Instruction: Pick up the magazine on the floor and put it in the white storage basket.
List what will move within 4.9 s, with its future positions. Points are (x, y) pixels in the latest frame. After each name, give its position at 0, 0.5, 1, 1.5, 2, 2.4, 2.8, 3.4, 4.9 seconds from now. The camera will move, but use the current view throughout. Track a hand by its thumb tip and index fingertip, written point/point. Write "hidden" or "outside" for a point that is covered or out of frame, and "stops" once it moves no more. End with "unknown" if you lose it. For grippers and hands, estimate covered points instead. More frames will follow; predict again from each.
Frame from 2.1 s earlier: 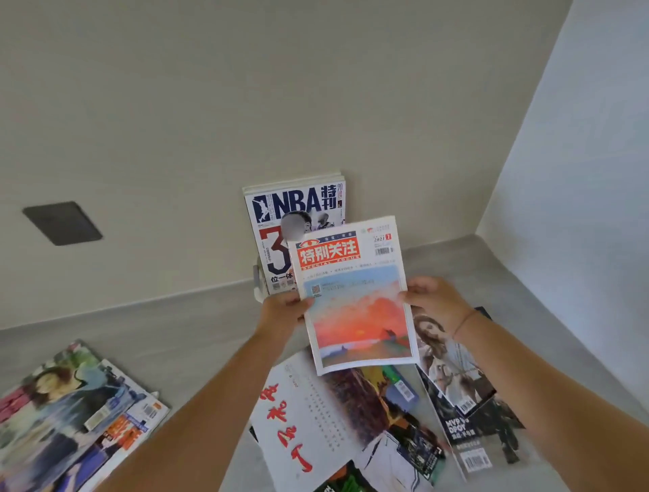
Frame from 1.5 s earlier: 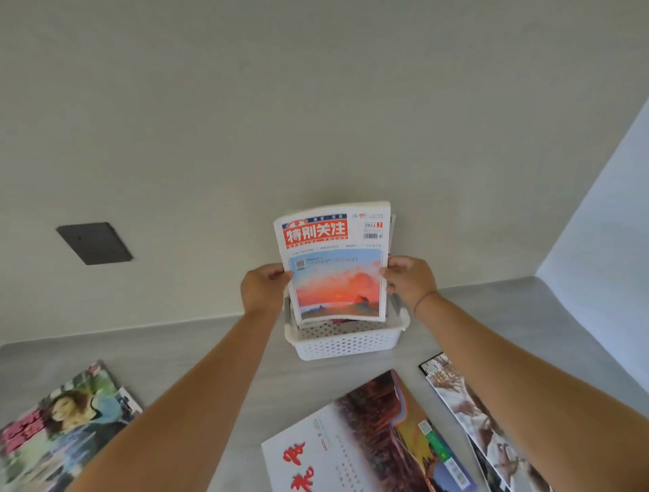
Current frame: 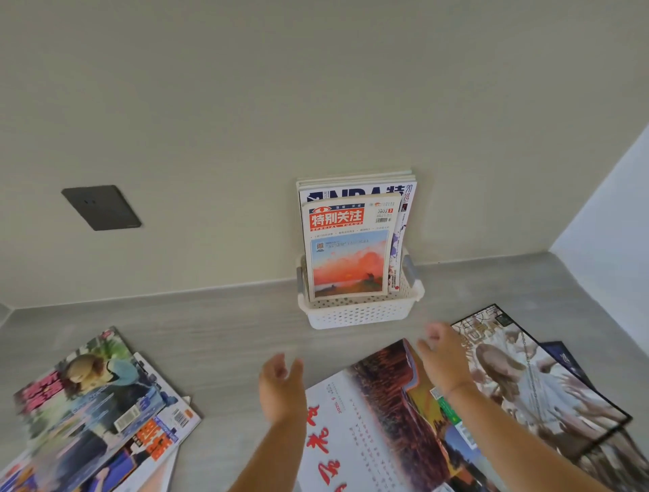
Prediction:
white magazine with red calligraphy: (380, 426) (369, 434) (360, 439) (348, 358) (339, 328) (361, 271) (369, 211) (355, 240) (353, 248)
left hand: (297, 361)/(283, 356) (297, 430)/(291, 437) (281, 417)/(284, 416) (271, 342)/(217, 334) (294, 337)/(296, 323) (305, 268)/(312, 257) (318, 220)/(321, 220) (310, 249)/(300, 244) (300, 354)/(281, 342)
right hand: (422, 342)/(421, 329) (435, 406)/(433, 403) (418, 420)/(414, 426) (416, 398)/(405, 390) (416, 369)/(406, 350) (418, 288)/(413, 281) (419, 228)/(415, 225) (407, 249)/(409, 240) (422, 372)/(425, 354)

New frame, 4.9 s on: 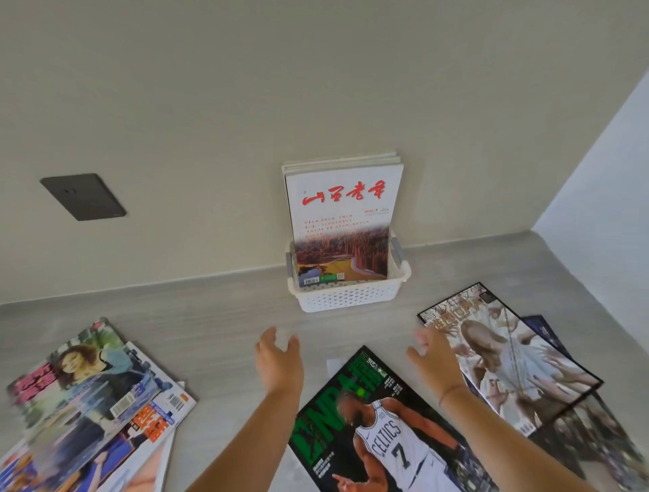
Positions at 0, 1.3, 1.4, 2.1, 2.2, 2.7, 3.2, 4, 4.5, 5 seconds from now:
green and black NBA magazine: (390, 441) (366, 382) (377, 386) (354, 363) (357, 347) (354, 203) (344, 219) (345, 226) stops
magazine with girl surrounded by hands: (507, 355) (507, 355) (507, 355) (507, 355) (507, 355) (507, 355) (507, 355) (507, 355) (507, 355) (526, 355)
left hand: (291, 335)/(272, 325) (370, 362)/(369, 347) (381, 349)/(366, 325) (340, 348)/(344, 362) (335, 336)/(339, 349) (298, 232)/(308, 211) (297, 235)/(303, 228) (292, 245)/(304, 248) (327, 268)/(313, 249) (451, 352)/(453, 354)
right hand: (409, 348)/(412, 331) (385, 359)/(380, 363) (370, 354)/(362, 352) (389, 351)/(377, 354) (394, 355)/(376, 358) (411, 222)/(406, 213) (389, 234)/(385, 230) (388, 241)/(381, 237) (476, 280)/(472, 274) (551, 355)/(549, 342)

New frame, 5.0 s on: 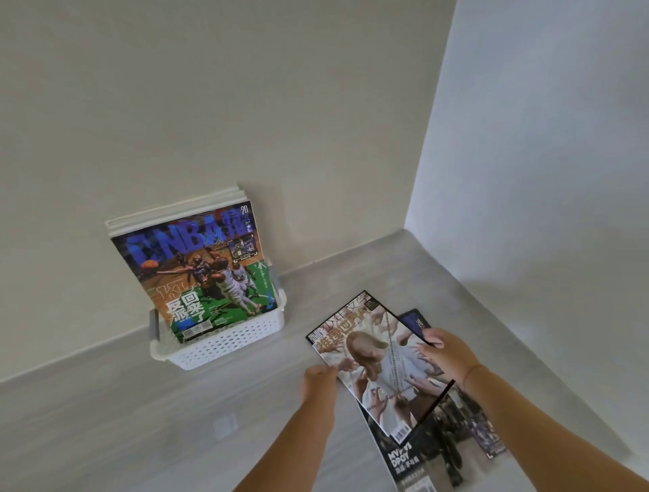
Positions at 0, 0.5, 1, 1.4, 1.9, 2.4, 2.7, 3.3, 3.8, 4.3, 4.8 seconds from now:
magazine with girl surrounded by hands: (379, 365) (376, 376) (317, 308) (184, 253) (192, 284) (201, 280) stops
NBA magazine with one dark and one white cover: (441, 431) (441, 431) (441, 431) (441, 431) (441, 431) (441, 431) (441, 431) (441, 431) (414, 407) (423, 409) (354, 378)
left hand: (338, 371)/(340, 372) (337, 373)/(344, 360) (280, 315)/(288, 298) (157, 271)/(163, 258) (158, 305)/(165, 294) (144, 296)/(157, 284) (141, 298)/(150, 288) (208, 351)/(195, 346) (343, 378)/(341, 383) (366, 378)/(367, 378) (356, 320)/(363, 337)
right hand: (421, 348)/(421, 335) (407, 365)/(407, 349) (359, 307)/(357, 309) (256, 252)/(248, 251) (250, 281)/(245, 282) (256, 273)/(247, 269) (243, 288)/(242, 268) (307, 303)/(309, 284) (453, 372)/(464, 379) (452, 375)/(446, 382) (368, 338)/(342, 340)

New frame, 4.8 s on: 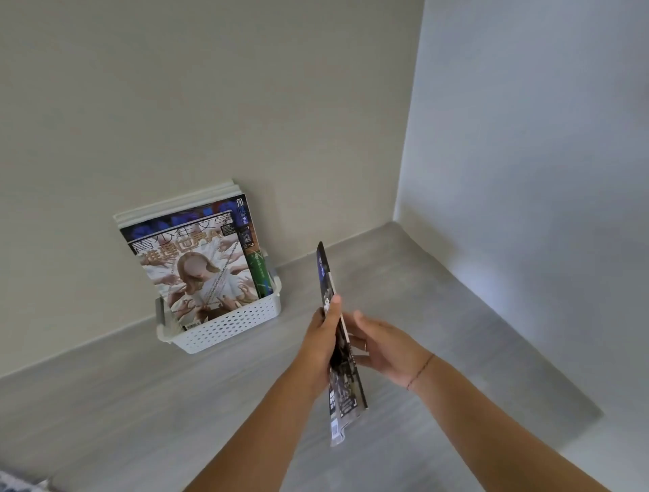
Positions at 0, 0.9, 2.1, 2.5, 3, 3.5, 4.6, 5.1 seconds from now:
NBA magazine with one dark and one white cover: (340, 345) (273, 308) (234, 273) (237, 268) (237, 267) (236, 265) (301, 217) (301, 217)
left hand: (341, 295)/(350, 313) (204, 320)/(213, 309) (166, 289)/(156, 287) (153, 294)/(168, 293) (158, 294)/(168, 288) (148, 301)/(132, 295) outside outside
right hand: (352, 311)/(330, 314) (293, 344)/(289, 335) (262, 261)/(261, 267) (261, 251)/(251, 252) (255, 263)/(246, 245) (228, 263)/(237, 256) outside outside

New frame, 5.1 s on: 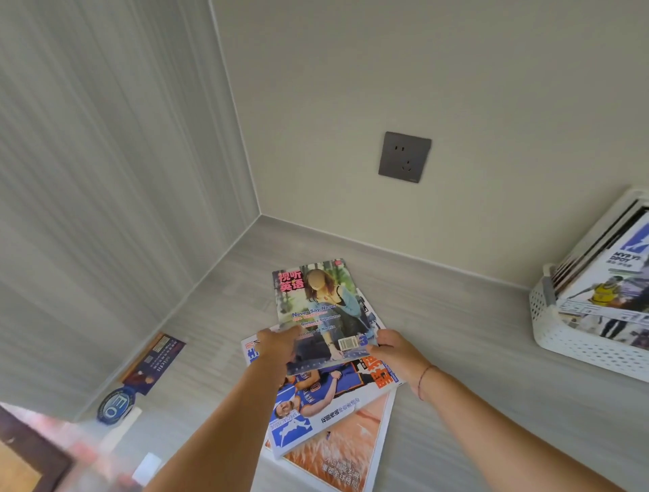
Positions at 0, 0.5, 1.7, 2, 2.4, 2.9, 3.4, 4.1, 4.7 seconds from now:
magazine with woman and pink title: (323, 314) (327, 315) outside outside (636, 293) stops
NBA magazine with three Knicks players: (322, 387) (322, 387) (322, 387) (322, 387) (322, 387) (322, 387) (322, 387) (320, 364) (362, 366)
left hand: (302, 327)/(285, 340) (297, 338)/(301, 337) (568, 285)/(568, 289) (598, 272)/(615, 277) (584, 289)/(576, 288) (587, 283)/(576, 278) (464, 319)/(448, 315) (291, 375)/(256, 380) (304, 350)/(303, 347)
right hand: (364, 345)/(369, 344) (369, 351)/(368, 347) outside outside outside outside (554, 337)/(568, 340) (397, 363)/(402, 373) (431, 411)/(422, 392)

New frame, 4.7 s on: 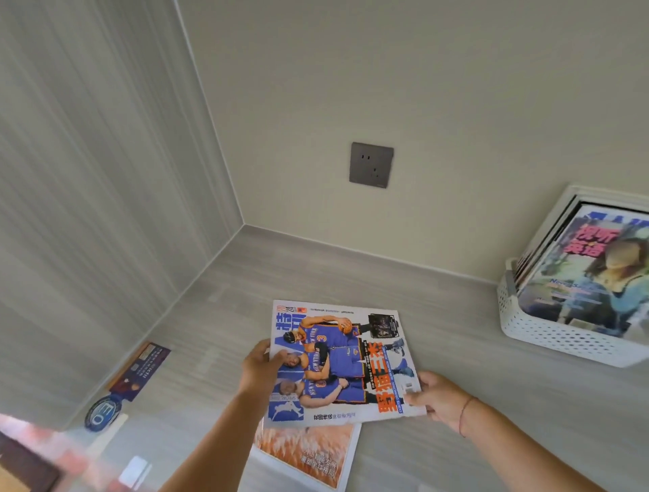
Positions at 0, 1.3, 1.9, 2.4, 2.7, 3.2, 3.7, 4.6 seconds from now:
NBA magazine with three Knicks players: (340, 363) (568, 324) (620, 281) (597, 248) (593, 249) (584, 277) (593, 276) (610, 272)
left hand: (283, 349)/(282, 346) (560, 305)/(542, 288) (578, 273)/(579, 267) (557, 248)/(567, 239) (550, 251)/(555, 243) (534, 272)/(532, 266) (536, 261)/(542, 262) (385, 327)/(367, 323)
right hand: (404, 401)/(397, 384) outside outside outside outside outside outside/(648, 286) (486, 341)/(494, 349)

